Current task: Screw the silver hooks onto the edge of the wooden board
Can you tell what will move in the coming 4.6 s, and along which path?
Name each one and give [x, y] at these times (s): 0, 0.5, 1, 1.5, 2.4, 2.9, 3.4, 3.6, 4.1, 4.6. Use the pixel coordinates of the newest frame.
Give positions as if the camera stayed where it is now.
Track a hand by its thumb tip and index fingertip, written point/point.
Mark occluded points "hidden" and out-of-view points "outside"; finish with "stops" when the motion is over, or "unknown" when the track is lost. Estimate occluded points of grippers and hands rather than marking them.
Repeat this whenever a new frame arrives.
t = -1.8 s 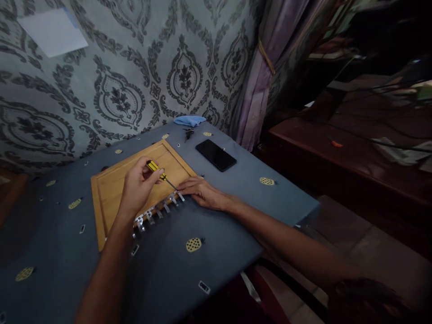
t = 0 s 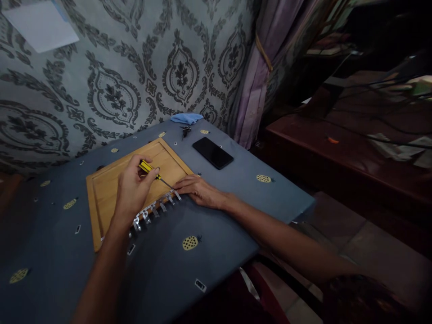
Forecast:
left hand: [159, 169]/[152, 163] [160, 170]/[155, 164] [160, 173]/[160, 161] [164, 168]/[162, 157] [162, 171]/[164, 159] [162, 170]/[164, 159] [163, 170]/[163, 158] [162, 171]/[164, 157] [161, 173]/[166, 156] [157, 172]/[161, 151]
right hand: [187, 191]/[170, 198] [187, 192]/[171, 197] [186, 192]/[171, 197] [186, 192]/[171, 197] [180, 205]/[171, 198] stops

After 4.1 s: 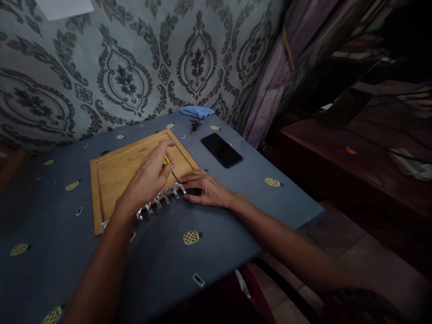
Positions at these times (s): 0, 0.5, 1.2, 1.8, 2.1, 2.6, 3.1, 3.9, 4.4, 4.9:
left hand: [169, 164]/[177, 146] [166, 162]/[172, 141] [179, 164]/[180, 145] [174, 163]/[179, 141] [178, 163]/[181, 144] [171, 164]/[176, 142] stops

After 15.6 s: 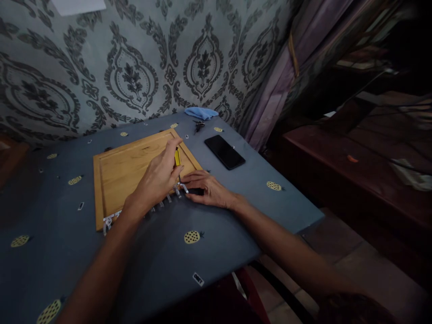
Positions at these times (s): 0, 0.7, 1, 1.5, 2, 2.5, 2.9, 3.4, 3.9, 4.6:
left hand: [178, 165]/[185, 139] [182, 162]/[186, 149] [180, 163]/[186, 147] [177, 162]/[183, 144] [180, 163]/[189, 147] [181, 161]/[189, 147] [182, 164]/[187, 147] [186, 164]/[191, 149] stops

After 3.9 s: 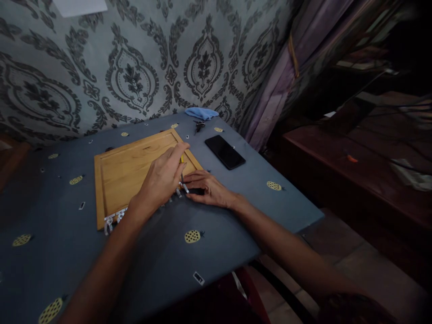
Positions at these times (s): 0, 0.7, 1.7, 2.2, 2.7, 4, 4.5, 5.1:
left hand: [181, 163]/[191, 148] [181, 163]/[192, 147] [182, 165]/[190, 146] [176, 162]/[184, 142] [183, 164]/[189, 149] [177, 163]/[188, 149] [185, 162]/[190, 151] [182, 164]/[188, 146]

